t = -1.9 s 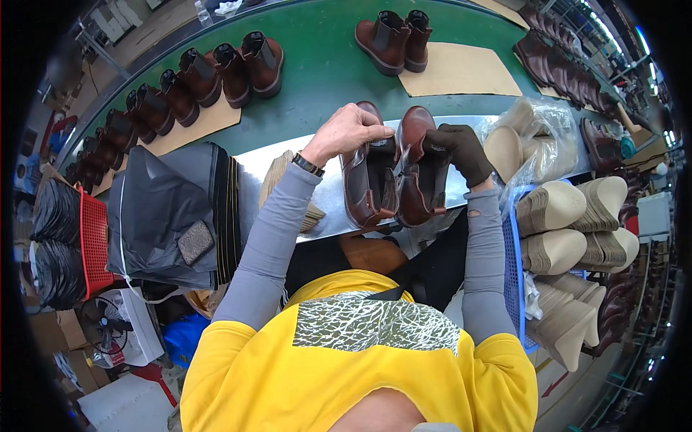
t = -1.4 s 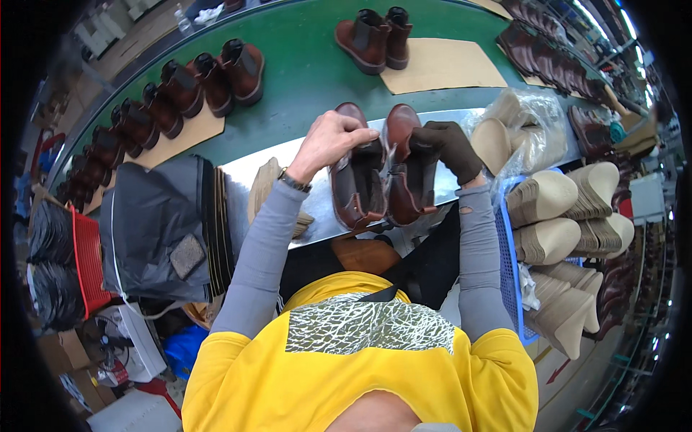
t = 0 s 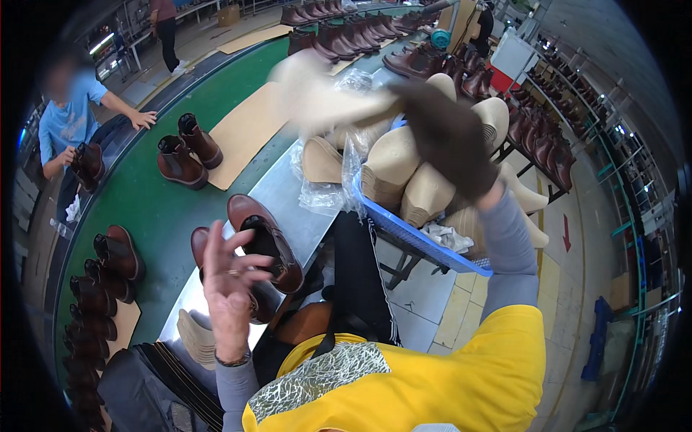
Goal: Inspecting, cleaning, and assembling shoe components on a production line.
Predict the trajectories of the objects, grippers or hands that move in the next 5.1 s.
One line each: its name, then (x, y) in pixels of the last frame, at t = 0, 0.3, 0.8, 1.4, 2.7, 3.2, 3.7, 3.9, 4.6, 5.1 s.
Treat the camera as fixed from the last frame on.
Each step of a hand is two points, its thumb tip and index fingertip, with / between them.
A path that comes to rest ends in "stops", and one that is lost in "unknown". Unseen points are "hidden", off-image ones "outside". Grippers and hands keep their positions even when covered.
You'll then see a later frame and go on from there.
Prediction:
beige molded shoe insert: (324, 99) (230, 253) (236, 261) (130, 331) (144, 421) (149, 419) (129, 415) (124, 408) (104, 352) hidden
beige molded shoe insert: (492, 119) (492, 119) (476, 111) (283, 150) (278, 186) stops
black tissue paper sheet: (146, 400) (146, 400) (146, 400) (146, 400) (170, 421) (157, 415) (139, 413) (133, 405) (79, 340) (173, 282)
left hand: (240, 272)/(220, 227) (242, 272)/(224, 250) (250, 283)/(230, 262) (145, 355)/(128, 346) (171, 428)/(156, 420) (183, 424)/(170, 421) (144, 421)/(150, 421) (139, 428)/(135, 426) (139, 376)/(130, 370) (190, 316)/(183, 274)
right hand: (419, 120)/(400, 101) (454, 130)/(447, 109) (497, 117)/(487, 101) (325, 166)/(301, 159) (198, 404)/(184, 416) (176, 390)/(165, 408) (179, 421)/(160, 424) (164, 408)/(154, 412) (215, 417)/(136, 367) (217, 317)/(193, 252)

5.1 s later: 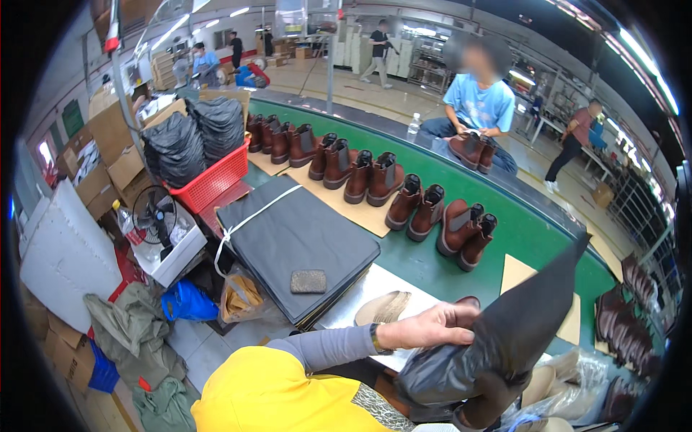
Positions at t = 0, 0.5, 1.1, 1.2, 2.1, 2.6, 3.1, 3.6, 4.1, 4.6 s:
brown leather ankle boot: (468, 310) (468, 310) (468, 310) (468, 310) (468, 310) (468, 310) (468, 310) (468, 310) (435, 359) (453, 342)
brown leather ankle boot: (495, 354) (495, 354) (495, 354) (495, 354) (495, 354) (495, 354) (495, 354) (496, 374) (505, 370) (505, 370)
black tissue paper sheet: (503, 329) (484, 342) (493, 280) (494, 299) (504, 311) (472, 294) (554, 331) (567, 380) (491, 368) (487, 385)
left hand: (470, 340)/(492, 325) (494, 357)/(528, 305) (475, 279)/(483, 235) (458, 241)/(476, 218) (448, 281)/(462, 245) (447, 225)/(473, 235) (509, 358)/(527, 324) (515, 355)/(513, 351) (475, 333)/(477, 329) (480, 374)/(483, 369)
right hand: (488, 370)/(510, 332) (452, 358)/(490, 326) (438, 344)/(465, 317) (392, 374)/(411, 341) (455, 346)/(490, 315) (471, 366)/(528, 331) (519, 359)/(544, 347) (543, 409)/(556, 398) (483, 397)/(491, 385) (463, 398)/(481, 393)

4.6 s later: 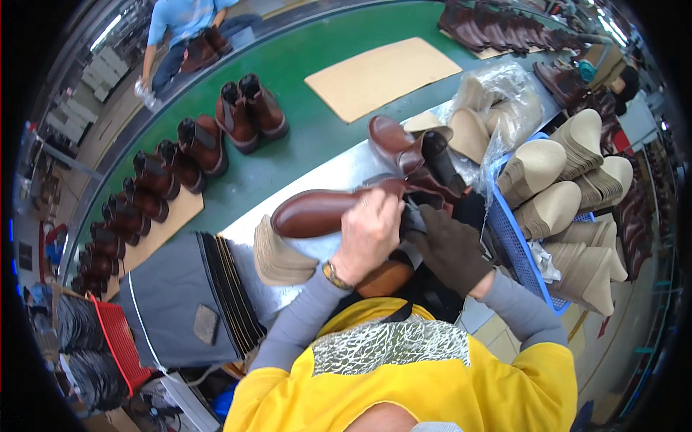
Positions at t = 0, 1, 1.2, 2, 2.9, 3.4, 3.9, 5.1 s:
brown leather ankle boot: (341, 211) (324, 245) (323, 259) (344, 274) (337, 254) (334, 246) (351, 192) (340, 197)
beige molded shoe insert: (427, 124) (427, 124) (427, 124) (427, 124) (427, 124) (427, 124) (427, 124) (413, 79)
left hand: (398, 206)/(395, 200) (236, 338)/(207, 186) (187, 351)/(162, 278) (214, 339)/(233, 303) (223, 353)/(232, 192) (216, 317)/(250, 166) (303, 174)/(290, 158) (357, 211)/(309, 149)
right hand: (415, 238)/(424, 216) (389, 242)/(384, 232) (394, 242)/(390, 231) (415, 250)/(411, 238) (406, 261)/(397, 247) (393, 272)/(373, 245) (367, 225)/(351, 202) (448, 127)/(444, 95)

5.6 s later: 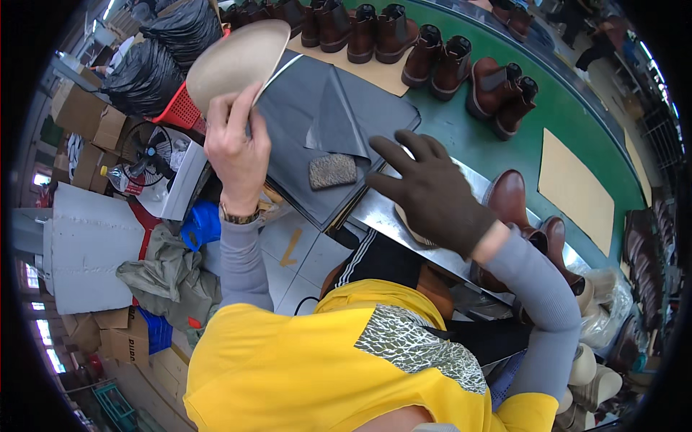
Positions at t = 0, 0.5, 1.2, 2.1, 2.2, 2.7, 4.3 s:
beige molded shoe insert: (236, 67) (300, 111) (305, 114) (287, 92) (289, 84) hidden hidden
black tissue paper sheet: (330, 124) (330, 124) (309, 148) (319, 141) (327, 109) (520, 92) (565, 222)
left hand: (250, 112)/(259, 86) (289, 149)/(303, 131) (304, 152)/(299, 143) (290, 133)/(299, 112) (281, 117)/(289, 103) (412, 154)/(432, 128) (567, 128)/(574, 115)
right hand: (405, 197)/(377, 177) (349, 197)/(329, 169) (353, 183)/(333, 159) (300, 127)/(309, 116) (296, 142)/(309, 116) (449, 210)/(537, 161) (524, 253)/(533, 227)

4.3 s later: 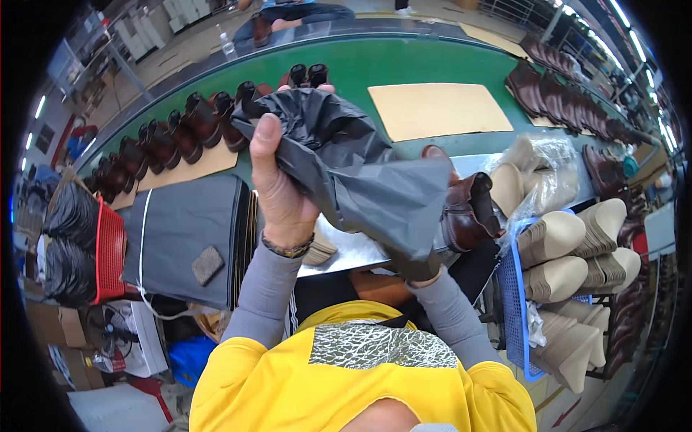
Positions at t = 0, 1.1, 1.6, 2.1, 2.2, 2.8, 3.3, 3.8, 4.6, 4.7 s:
brown leather ankle boot: (465, 205) (465, 205) (465, 205) (465, 205) (465, 205) (459, 199) (452, 188) (485, 182) (436, 269) (452, 285)
black tissue paper sheet: (351, 167) (383, 181) (447, 171) (480, 192) (473, 170) (509, 202) (525, 216) (543, 234) hidden hidden
left hand: (263, 112)/(301, 80) (395, 184)/(370, 112) (436, 125)/(435, 125) (471, 132)/(469, 148) (469, 117)/(468, 133) (451, 239)/(462, 214) (453, 258)/(463, 222) (415, 148)/(397, 85) (273, 238)/(329, 179) (287, 277)/(341, 237)
right hand: (376, 212)/(370, 185) (426, 190)/(399, 173) (484, 222)/(508, 178) (492, 226)/(513, 200) (488, 240)/(522, 186) (513, 185)/(521, 184) (461, 207)/(458, 203) (495, 237)/(499, 218) (366, 366)/(367, 320) (384, 389)/(383, 348)

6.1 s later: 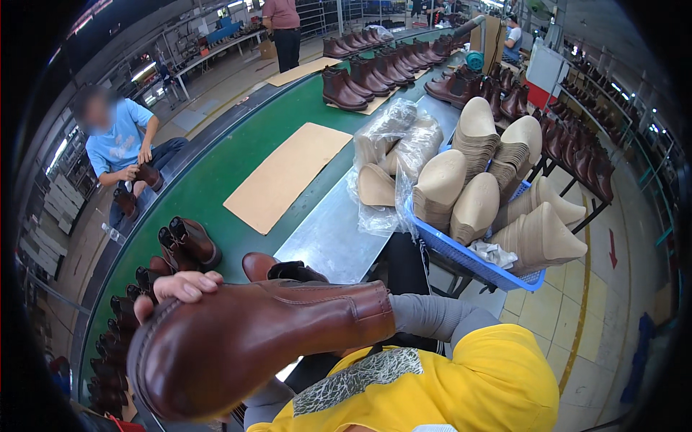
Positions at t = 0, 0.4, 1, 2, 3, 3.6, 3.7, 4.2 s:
brown leather ankle boot: (259, 335) (289, 359) (238, 354) (263, 361) (299, 214) (326, 234) (326, 234) (334, 231)
left hand: (163, 391)/(162, 299) (195, 398)/(206, 405) (205, 389)/(148, 307) (192, 383)/(181, 320) (244, 257)/(205, 201) (300, 248)/(289, 231) (306, 237)/(295, 220) (322, 215)/(318, 204)
right hand: (334, 338)/(288, 314) (328, 325)/(281, 286) (315, 313)/(260, 274) (291, 357)/(262, 309) (356, 250)/(342, 224) (352, 201)/(357, 184) (348, 224)/(349, 214) (328, 219)/(324, 205)

